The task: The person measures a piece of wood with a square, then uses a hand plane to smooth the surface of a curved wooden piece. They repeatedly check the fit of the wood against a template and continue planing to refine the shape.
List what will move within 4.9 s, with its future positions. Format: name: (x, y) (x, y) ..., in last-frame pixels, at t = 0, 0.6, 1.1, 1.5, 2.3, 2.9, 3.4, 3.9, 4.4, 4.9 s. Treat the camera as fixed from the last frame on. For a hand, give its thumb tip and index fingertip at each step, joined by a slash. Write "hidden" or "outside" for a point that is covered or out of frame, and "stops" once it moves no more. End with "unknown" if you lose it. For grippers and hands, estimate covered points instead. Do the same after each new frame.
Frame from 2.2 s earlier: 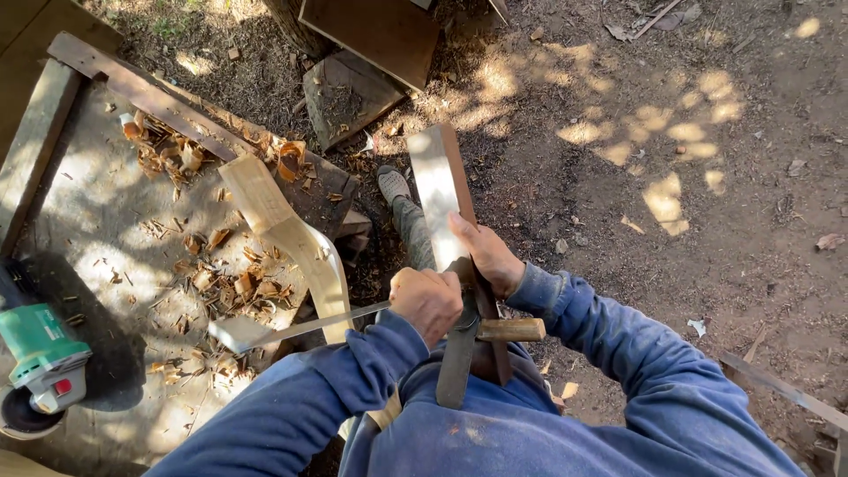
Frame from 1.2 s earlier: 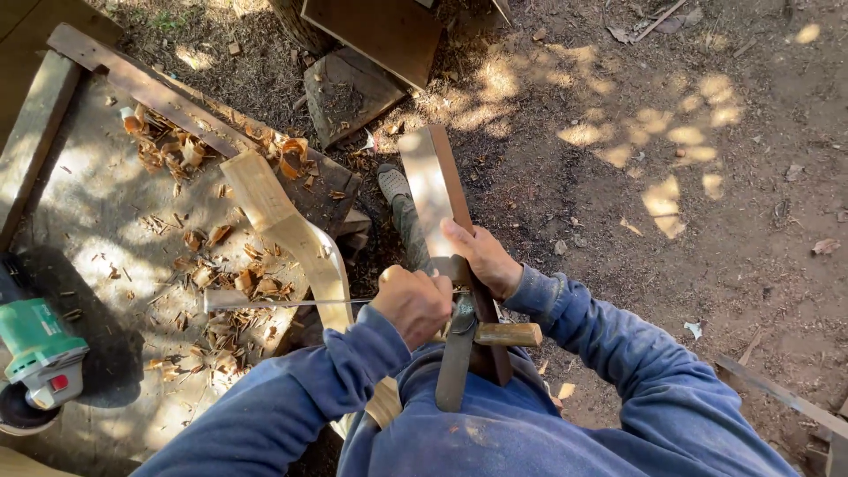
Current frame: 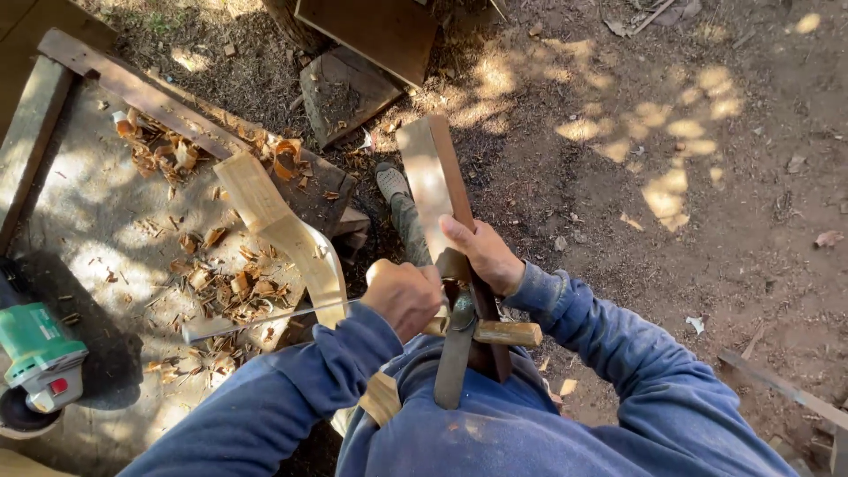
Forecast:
wooden hand plane: (452, 254) (455, 254) (456, 254) (504, 244) (519, 225) (330, 248) (313, 248) (269, 237) (252, 227) (255, 209)
metal try square: (258, 322) (293, 319) (285, 225) (129, 394) (130, 387) stops
left hand: (424, 289)/(414, 288) (439, 288)/(429, 285) (426, 311)/(403, 314) (284, 250)/(269, 241) (258, 346)/(195, 309) (316, 370)/(281, 337) (334, 360)/(255, 315) (302, 323)/(247, 296) (277, 275)/(215, 261) (249, 250)/(203, 232)
right hand: (448, 221)/(447, 241) (454, 217)/(443, 235) (455, 225)/(439, 241) (514, 205)/(493, 214) (577, 158)/(521, 156) (360, 167)/(303, 165) (345, 155)/(291, 168) (274, 162)/(283, 100) (217, 125)/(220, 111) (205, 74)/(209, 72)

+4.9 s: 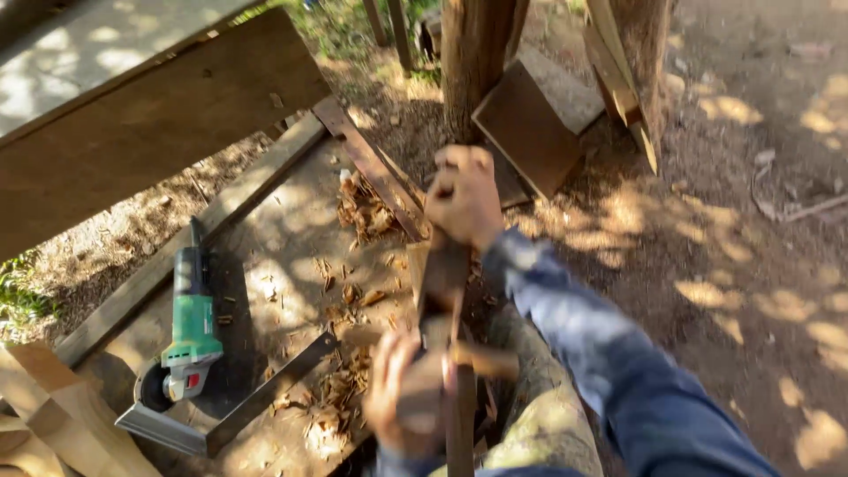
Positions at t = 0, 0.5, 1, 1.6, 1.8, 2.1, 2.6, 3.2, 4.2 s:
wooden hand plane: (440, 305) (429, 260) (432, 233) (415, 213) (424, 229) (418, 265) (431, 216) (342, 272) (280, 413)
curved wooden leg: (461, 404) (461, 404) (461, 404) (461, 404) (461, 404) (461, 404) (461, 404) (461, 404) (490, 379)
left hand: (437, 348)/(407, 318) (437, 303)/(409, 278) (436, 321)/(409, 285) (425, 281)/(396, 259) (432, 283)/(402, 263) (440, 328)/(407, 305) (442, 274)/(411, 252) (360, 308)/(333, 305) (418, 451)/(390, 437)
right hand: (435, 178)/(439, 178) (438, 166)/(443, 162) (437, 133)/(441, 122) (430, 149)/(439, 126) (437, 133)/(443, 129) (435, 171)/(439, 167) (437, 114)/(438, 116) (523, 380)/(495, 397) (521, 405)/(488, 377)

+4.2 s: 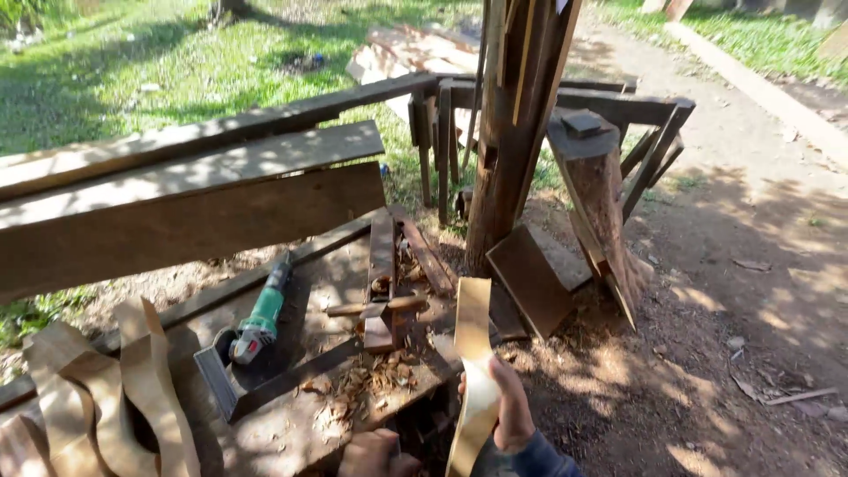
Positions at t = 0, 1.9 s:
curved wooden leg: (477, 384) (472, 354)
right hand: (496, 361)/(475, 358) (501, 369)/(481, 336)

